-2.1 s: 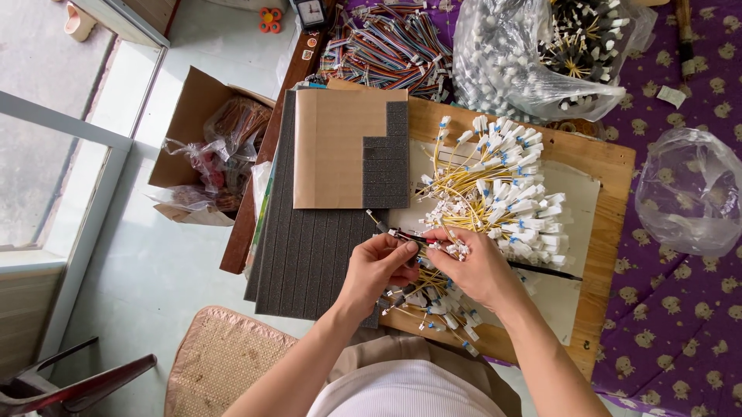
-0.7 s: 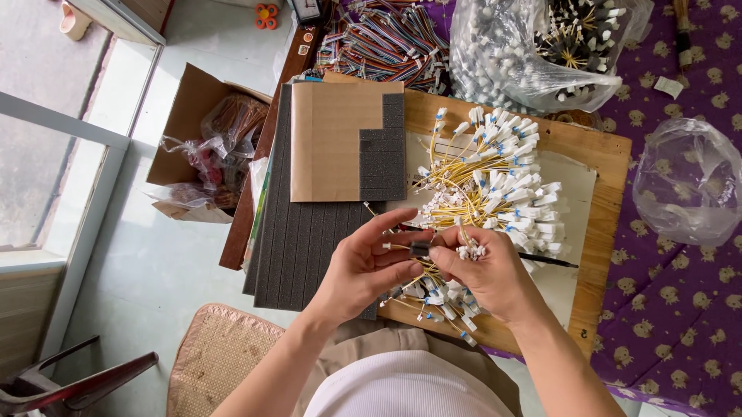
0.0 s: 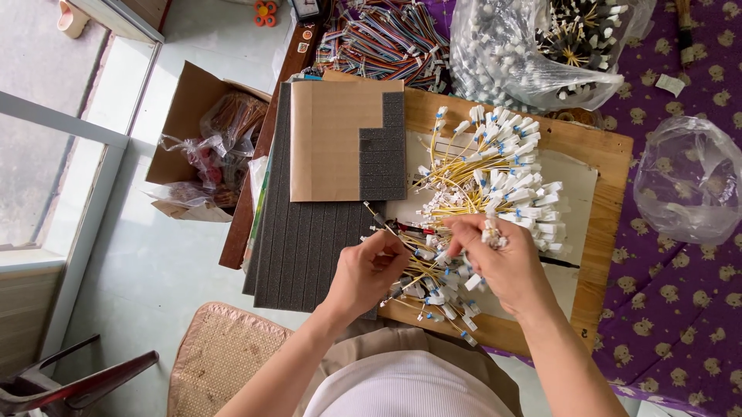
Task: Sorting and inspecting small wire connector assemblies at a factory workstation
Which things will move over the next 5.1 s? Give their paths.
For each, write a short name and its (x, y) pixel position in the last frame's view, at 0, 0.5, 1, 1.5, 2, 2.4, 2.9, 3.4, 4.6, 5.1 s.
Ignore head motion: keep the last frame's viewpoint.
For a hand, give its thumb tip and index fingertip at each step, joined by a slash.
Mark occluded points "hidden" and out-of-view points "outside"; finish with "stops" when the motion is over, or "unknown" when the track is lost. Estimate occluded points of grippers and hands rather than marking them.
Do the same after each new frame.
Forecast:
bunch of yellow wires with white connectors: (492, 234) (448, 249) (447, 234) (449, 234) (452, 238) (452, 237) (455, 235) (455, 235) (471, 230) (472, 240)
small dark gray foam strip: (371, 134) (371, 134) (371, 134) (365, 163) (359, 191) hidden hidden hidden (414, 233) (414, 235)
left hand: (404, 259)/(399, 254) (427, 237)/(428, 241) (373, 209)/(380, 219) (381, 144)/(372, 135) (365, 187)/(351, 146) (406, 248)/(379, 190) (407, 243)/(379, 196) (407, 244)/(379, 194) (403, 239)/(407, 252) (420, 251)/(413, 198)
right hand: (455, 229)/(447, 222) (412, 259)/(407, 239) (422, 240)/(423, 228) (427, 242)/(423, 231) (422, 239)/(419, 227) (424, 239)/(422, 229) (427, 237)/(423, 226) (427, 235)/(425, 224) (430, 227)/(430, 225) (428, 237)/(428, 235)

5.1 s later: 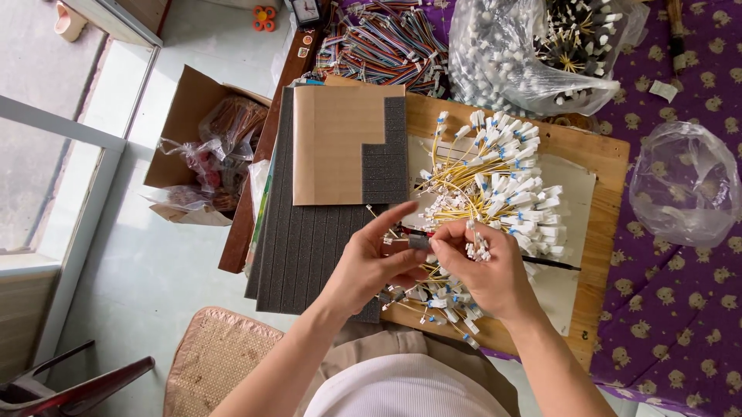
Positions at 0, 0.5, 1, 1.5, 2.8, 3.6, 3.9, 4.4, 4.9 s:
bunch of yellow wires with white connectors: (477, 247) (469, 246) (499, 234) (457, 260) (450, 239) stops
yellow wire with white connectors: (432, 244) (432, 246) (427, 266) hidden hidden hidden hidden hidden hidden
left hand: (424, 258)/(416, 205) (416, 263)/(406, 202) (403, 261)/(402, 253) (441, 257)/(439, 251) (358, 178)/(362, 185) (380, 168)/(370, 148) (378, 224)/(358, 171) (412, 250)/(378, 195) (413, 247)/(382, 194)
right hand: (432, 244)/(432, 242) (433, 245)/(433, 249) (460, 226)/(445, 219) (426, 277)/(431, 199) (424, 239)/(425, 234) stops

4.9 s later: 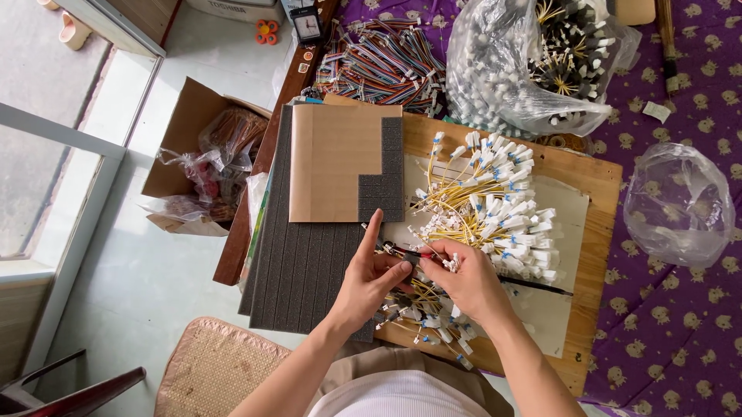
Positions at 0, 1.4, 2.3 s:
bunch of yellow wires with white connectors: (450, 262) (463, 264) (476, 270)
left hand: (408, 267)/(378, 214) (419, 270)/(425, 288) (375, 228)/(416, 240)
right hand: (417, 259)/(418, 253) (424, 259)/(422, 256) (431, 263)/(432, 259)

